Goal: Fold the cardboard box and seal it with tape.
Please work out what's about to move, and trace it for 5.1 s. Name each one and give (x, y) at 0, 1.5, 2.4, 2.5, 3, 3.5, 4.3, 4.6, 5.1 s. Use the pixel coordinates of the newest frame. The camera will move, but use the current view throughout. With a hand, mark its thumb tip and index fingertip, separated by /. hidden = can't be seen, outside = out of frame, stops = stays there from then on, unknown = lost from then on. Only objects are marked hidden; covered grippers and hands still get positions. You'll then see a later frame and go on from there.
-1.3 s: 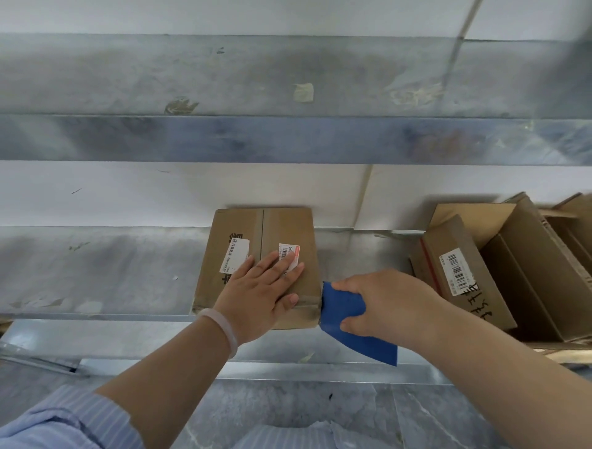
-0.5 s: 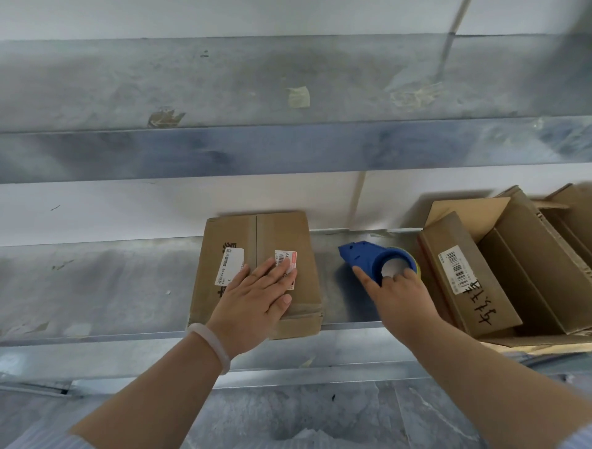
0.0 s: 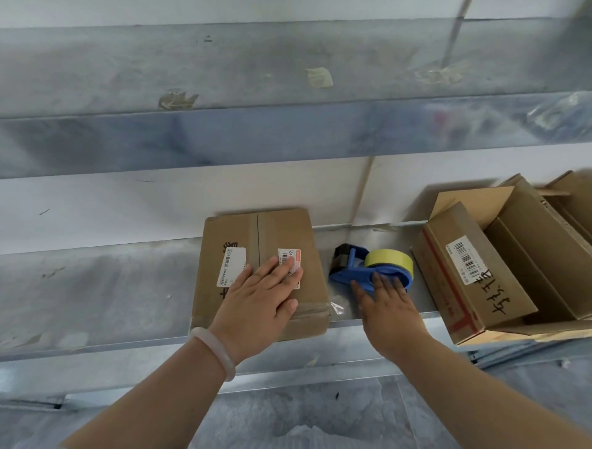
plain cardboard box with two white labels: (260, 272) (260, 272) (260, 272) (260, 272) (260, 272) (260, 272) (262, 271) (255, 289) (231, 298)
left hand: (292, 293)/(301, 260) (241, 297)/(236, 267) (229, 295)/(204, 263) (244, 305)/(222, 266) (250, 324)/(255, 302) (250, 316)/(249, 293) (204, 292)/(193, 266) (187, 300)/(179, 279) (183, 295)/(160, 276)
right hand: (364, 305)/(356, 275) (291, 295)/(299, 263) (284, 303)/(301, 266) (269, 310)/(284, 269) (276, 316)/(269, 293) (268, 309)/(277, 279) (297, 295)/(328, 263) (305, 292)/(314, 260) (249, 320)/(259, 266)

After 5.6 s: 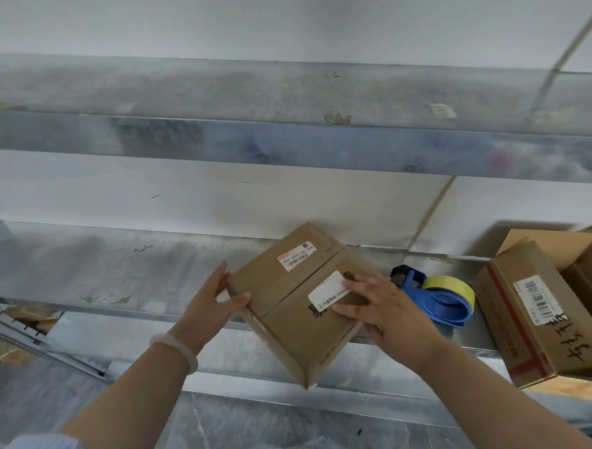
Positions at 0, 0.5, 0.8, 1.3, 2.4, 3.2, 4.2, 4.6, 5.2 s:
plain cardboard box with two white labels: (305, 298) (322, 287) (327, 281) (331, 276) stops
blue tape dispenser with yellowish tape roll: (434, 296) (434, 296) (434, 296) (441, 312) (487, 287) (431, 315) (479, 319) (485, 325) (479, 323)
left hand: (250, 294)/(229, 261) (293, 322)/(265, 277) (303, 314)/(271, 276) (427, 323)/(442, 306) (443, 288)/(457, 292) (370, 268)/(388, 275) (264, 288)/(267, 295) (260, 304)/(263, 310) (257, 298)/(259, 305)
right hand: (360, 325)/(333, 306) (354, 336)/(349, 294) (437, 293)/(458, 258) (438, 326)/(453, 312) (502, 298)/(466, 290) (456, 317)/(428, 268) (493, 331)/(454, 279) (501, 340)/(452, 288) (488, 338)/(447, 285)

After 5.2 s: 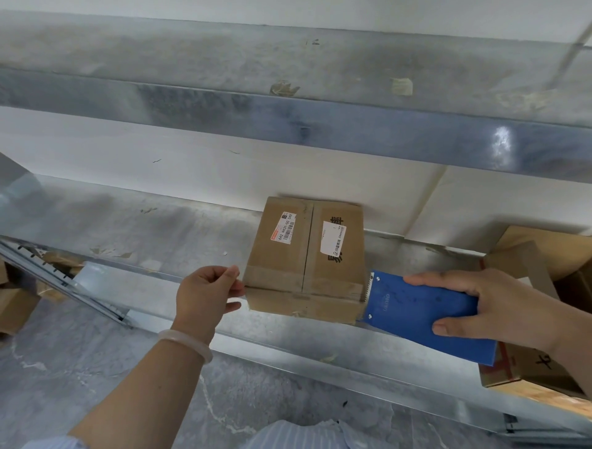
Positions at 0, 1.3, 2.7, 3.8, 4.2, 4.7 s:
blue tape dispenser with yellowish tape roll: (429, 315) (422, 311) (439, 271) (409, 279) stops
left hand: (234, 267)/(235, 273) (330, 277)/(338, 250) (329, 277)/(337, 252) (327, 277)/(335, 252) (329, 276)/(336, 252) (323, 271)/(334, 251)
right hand: (437, 331)/(409, 275) (424, 323)/(405, 275) (421, 290)/(408, 251) (389, 310)/(384, 274) (396, 311)/(392, 280) (359, 274)/(357, 267)

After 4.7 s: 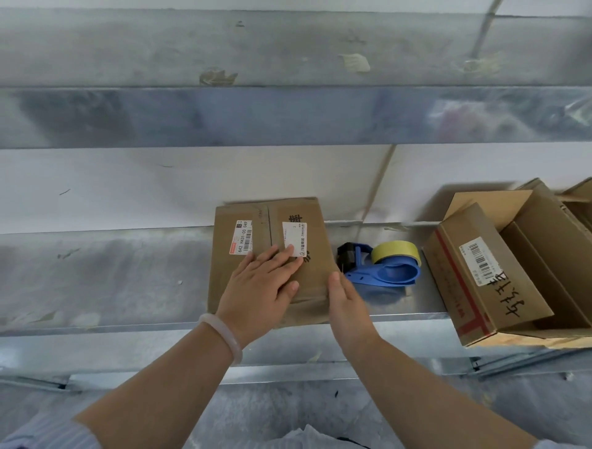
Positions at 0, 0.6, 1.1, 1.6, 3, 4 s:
plain cardboard box with two white labels: (272, 261) (272, 262) (272, 264) (270, 262) (244, 301) (243, 279)
left hand: (296, 278)/(301, 253) (245, 281)/(229, 253) (235, 281)/(228, 259) (261, 305)/(263, 277) (205, 274)/(191, 233) (221, 258)/(203, 220)
right hand: (332, 271)/(328, 264) (312, 281)/(332, 250) (321, 279)/(336, 252) (288, 298)/(291, 265) (305, 260)/(292, 245) (262, 259)/(288, 217)

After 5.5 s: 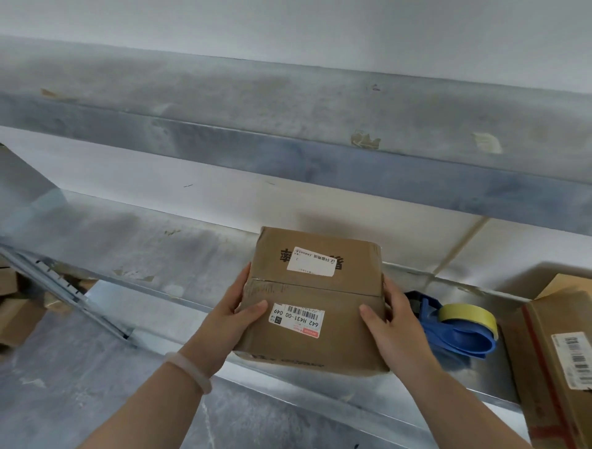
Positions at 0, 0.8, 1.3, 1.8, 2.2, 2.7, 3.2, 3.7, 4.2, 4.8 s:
plain cardboard box with two white labels: (314, 299) (156, 319) (34, 288) (57, 246) (77, 236) (86, 225) (96, 209) stops
left hand: (267, 302)/(255, 263) (44, 364)/(12, 326) outside outside outside outside outside/(0, 191) (72, 265)/(108, 237) outside/(382, 423) (562, 379)/(587, 351)
right hand: (360, 303)/(378, 268) (175, 318)/(182, 267) (12, 278)/(22, 235) (32, 226)/(42, 198) (23, 237)/(45, 209) (15, 225)/(48, 203) outside/(24, 196) (81, 309)/(131, 285) outside outside

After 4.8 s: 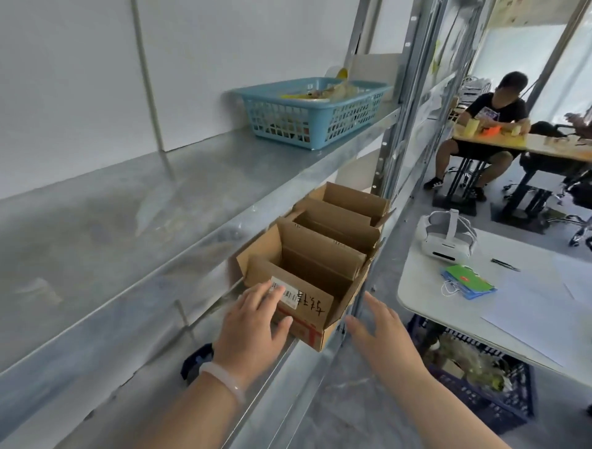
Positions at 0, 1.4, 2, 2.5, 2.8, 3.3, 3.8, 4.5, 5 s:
blue tape dispenser with yellowish tape roll: (198, 363) (198, 363) (198, 363) (198, 363) (198, 363) (198, 363) (198, 363) (228, 351) (258, 326)
cardboard box with red stripe and handwriting: (303, 282) (264, 292) outside outside outside outside outside outside (185, 414)
left hand: (286, 320)/(279, 292) (211, 330)/(168, 317) outside outside outside outside outside outside outside/(142, 424)
right hand: (342, 312)/(363, 286) (345, 256)/(334, 244) (202, 368)/(187, 356) (184, 448)/(187, 432) outside/(146, 434) (167, 440)/(147, 384) (165, 428)/(138, 386) (233, 344)/(221, 326) (251, 320)/(246, 307)

